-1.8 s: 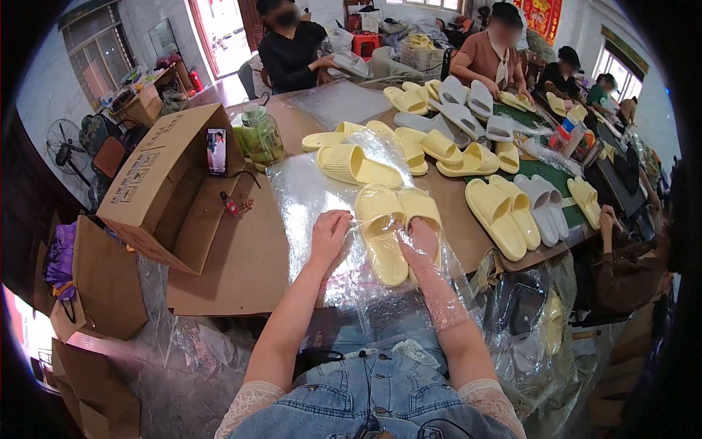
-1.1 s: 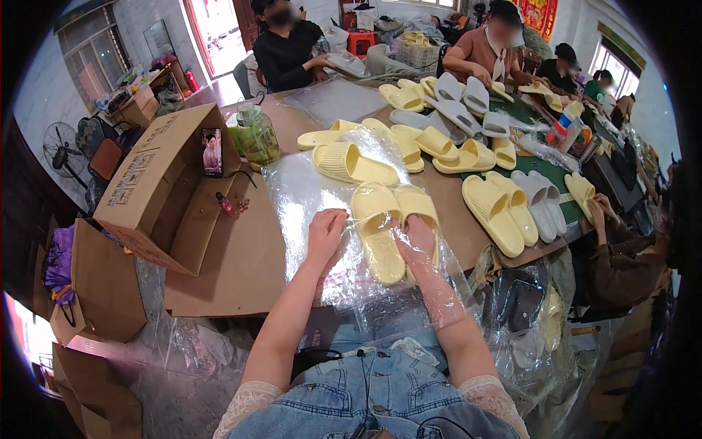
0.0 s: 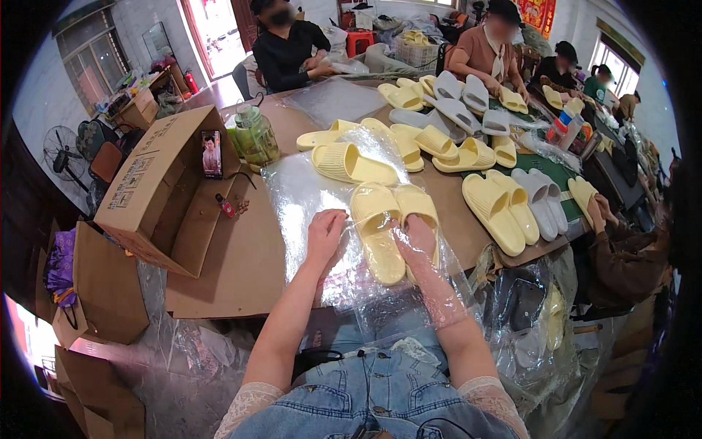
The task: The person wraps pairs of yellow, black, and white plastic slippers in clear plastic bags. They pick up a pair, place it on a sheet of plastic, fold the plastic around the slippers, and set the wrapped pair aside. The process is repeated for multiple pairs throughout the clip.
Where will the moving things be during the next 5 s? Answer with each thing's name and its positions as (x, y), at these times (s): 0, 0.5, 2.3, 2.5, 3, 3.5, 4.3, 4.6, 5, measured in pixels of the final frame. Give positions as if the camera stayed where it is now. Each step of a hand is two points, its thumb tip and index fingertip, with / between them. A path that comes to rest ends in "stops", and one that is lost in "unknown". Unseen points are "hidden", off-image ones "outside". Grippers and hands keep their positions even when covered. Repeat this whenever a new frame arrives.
yellow slippers in clear plastic bag: (394, 228) (394, 229) (395, 231) (395, 231) (394, 229) (430, 257) (550, 308) (546, 316) (547, 315)
right hand: (393, 223)/(406, 228) (393, 223)/(406, 229) (452, 372)/(425, 355) (433, 265)/(433, 258) (387, 225)/(406, 222) (431, 255)/(440, 258) (547, 305)/(549, 312) (543, 319)/(545, 326) (533, 262)/(537, 262)

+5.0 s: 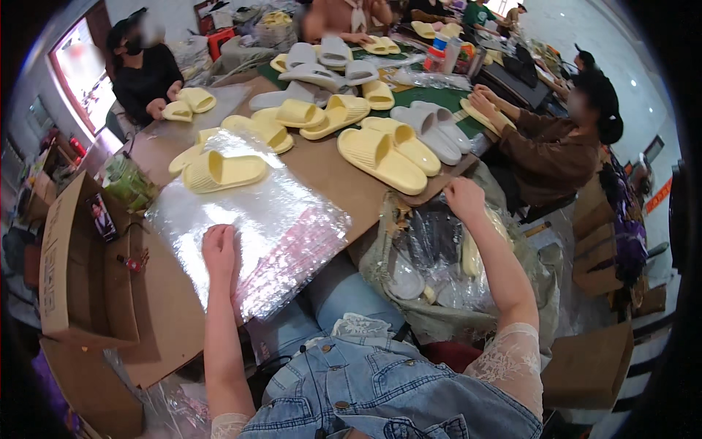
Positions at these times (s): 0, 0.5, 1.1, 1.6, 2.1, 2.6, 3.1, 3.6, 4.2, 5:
pair of yellow slippers: (388, 153) (381, 160) (317, 216) (339, 211) (326, 277) (299, 285) (270, 242) (270, 229) stops
clear plastic bag: (250, 225) (250, 225) (250, 225) (247, 240) (248, 236) (250, 235) (275, 249) (286, 242) stops
left hand: (228, 230)/(229, 228) (238, 229)/(238, 227) (243, 234)/(240, 228) (244, 253)/(238, 242) (254, 254)/(253, 243) (283, 264)/(280, 247) (332, 308)/(341, 284) (245, 239)/(235, 219) (229, 232)/(223, 221) (229, 233)/(222, 221)
right hand: (446, 191)/(451, 190) (381, 153)/(392, 151) (323, 209)/(334, 206) (343, 204)/(359, 208) (337, 275)/(350, 264) (300, 286)/(311, 275) (275, 245)/(286, 239) (271, 229)/(278, 219) stops

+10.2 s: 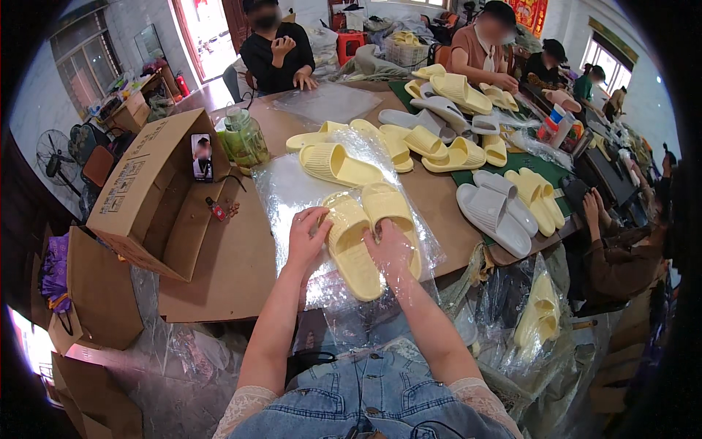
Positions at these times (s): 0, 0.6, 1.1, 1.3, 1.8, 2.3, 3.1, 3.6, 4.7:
right hand: (367, 232)/(380, 230) (367, 232)/(380, 230) (367, 232)/(380, 230) (367, 232)/(380, 230) (366, 231)/(380, 230) (367, 231)/(380, 229) (368, 232)/(380, 231) (367, 232)/(380, 230) (388, 275)/(391, 267)

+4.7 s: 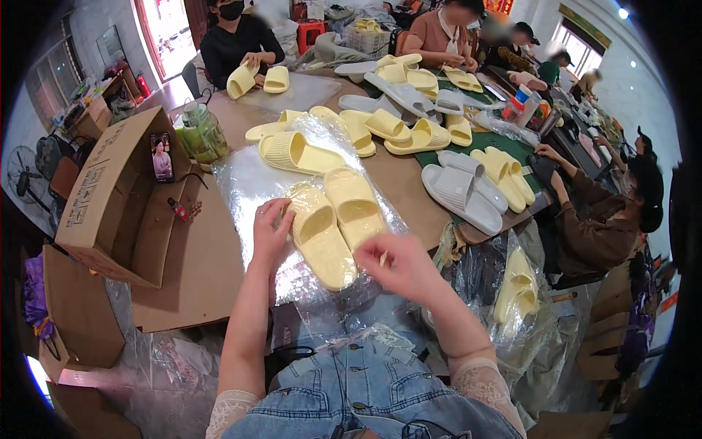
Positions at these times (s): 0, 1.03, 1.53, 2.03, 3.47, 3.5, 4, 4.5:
pair of yellow slippers: (337, 224) (421, 277) (510, 301) (499, 276) (491, 297) stops
pair of grey-white slippers: (464, 190) (464, 190) (464, 190) (464, 190) (455, 203) (456, 207) (450, 231) (393, 283)
clear plastic bag: (342, 236) (425, 283) (511, 304) (499, 282) (491, 298) stops
left hand: (291, 215)/(288, 202) (288, 215)/(285, 206) (284, 216)/(282, 208) (280, 217)/(280, 210) (304, 235)/(296, 214) (308, 238)/(300, 213) (329, 257)/(332, 245) (317, 233)/(318, 229)
right hand: (357, 262)/(360, 254) (414, 280)/(424, 278) (504, 302)/(510, 304) (493, 276)/(498, 281) (459, 202)/(467, 200) (458, 205)/(467, 204) (458, 227)/(465, 231) (400, 281)/(408, 272)

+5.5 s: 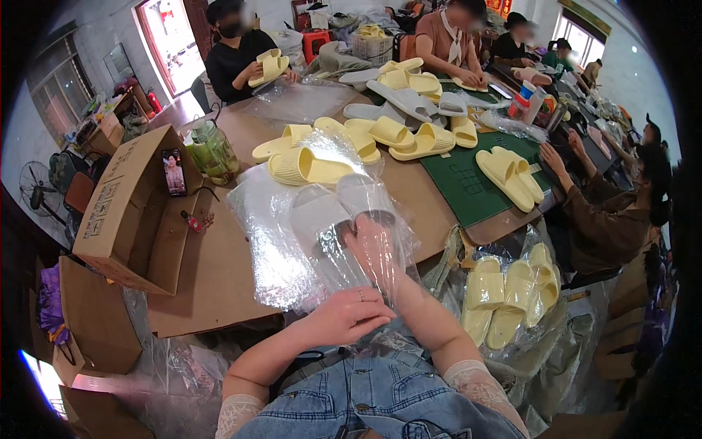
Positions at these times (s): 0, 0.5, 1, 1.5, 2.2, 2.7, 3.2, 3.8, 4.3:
left hand: (385, 322)/(391, 319) (317, 226)/(304, 202) (309, 229)/(297, 209) (308, 229)/(298, 209) (309, 229)/(298, 209) (309, 229)/(298, 209) (309, 229)/(298, 209) (309, 229)/(299, 209) (247, 219)/(241, 225)

